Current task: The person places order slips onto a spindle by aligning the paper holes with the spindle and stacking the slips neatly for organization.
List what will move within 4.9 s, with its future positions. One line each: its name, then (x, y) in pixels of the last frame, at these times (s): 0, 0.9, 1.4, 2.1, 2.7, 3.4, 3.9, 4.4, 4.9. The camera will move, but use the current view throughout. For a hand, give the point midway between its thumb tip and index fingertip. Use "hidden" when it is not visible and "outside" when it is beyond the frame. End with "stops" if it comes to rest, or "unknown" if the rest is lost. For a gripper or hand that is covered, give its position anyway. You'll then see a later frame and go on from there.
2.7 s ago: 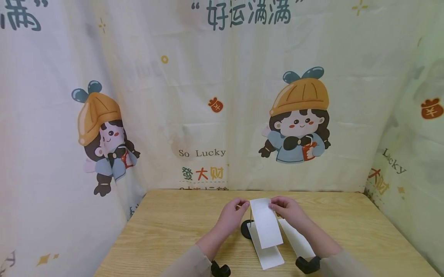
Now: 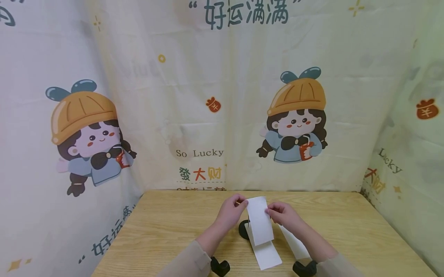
white paper order slip: (259, 221) (260, 222) (262, 225) (261, 232) (262, 240) (263, 243) stops
left hand: (248, 204) (248, 205) (246, 210) (247, 216) (246, 221) (246, 227) stops
right hand: (267, 213) (267, 216) (268, 219) (268, 226) (267, 232) (267, 236) stops

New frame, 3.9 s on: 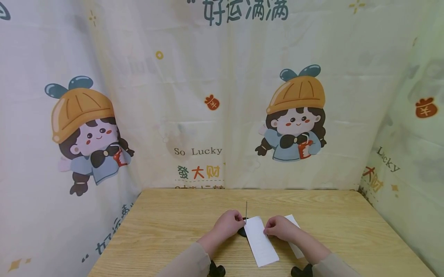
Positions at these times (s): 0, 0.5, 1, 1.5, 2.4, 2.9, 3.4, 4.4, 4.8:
white paper order slip: (297, 249) (297, 249) (297, 249) (297, 249) (297, 249) (294, 236) (294, 235) (288, 232) (283, 225)
right hand: (266, 236) (266, 236) (266, 236) (272, 230) (295, 220) (293, 222) (294, 225) (294, 219) (291, 212)

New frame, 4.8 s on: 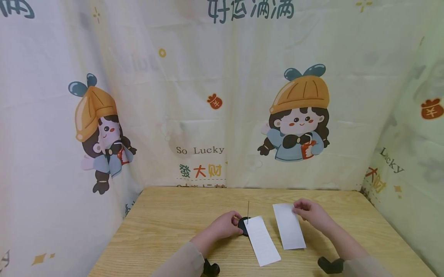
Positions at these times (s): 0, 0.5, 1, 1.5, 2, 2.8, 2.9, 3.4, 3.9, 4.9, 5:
white paper order slip: (289, 226) (286, 223) (275, 224) (269, 224) (265, 223) (264, 220) (265, 220) (265, 221) (264, 221) stops
left hand: (242, 228) (242, 229) (242, 229) (242, 226) (242, 220) (245, 204) (246, 203) (251, 202) stops
right hand: (293, 212) (291, 207) (279, 205) (272, 203) (268, 203) (268, 202) (268, 201) (268, 201) (266, 201) (265, 208) (265, 210)

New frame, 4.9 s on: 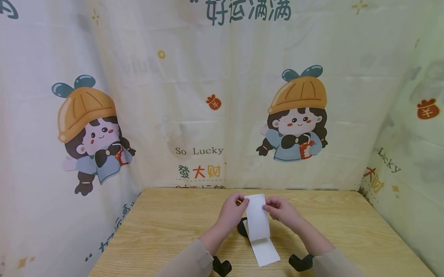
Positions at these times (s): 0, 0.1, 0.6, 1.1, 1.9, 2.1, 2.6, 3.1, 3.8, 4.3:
white paper order slip: (258, 217) (258, 217) (258, 218) (259, 215) (259, 219) (259, 218) (260, 224) (260, 228) (260, 231) (262, 237)
left hand: (248, 203) (248, 203) (248, 203) (246, 202) (247, 203) (247, 203) (246, 209) (246, 213) (245, 215) (244, 218)
right hand: (263, 209) (264, 210) (264, 210) (265, 213) (265, 217) (265, 218) (266, 223) (267, 228) (267, 232) (269, 237)

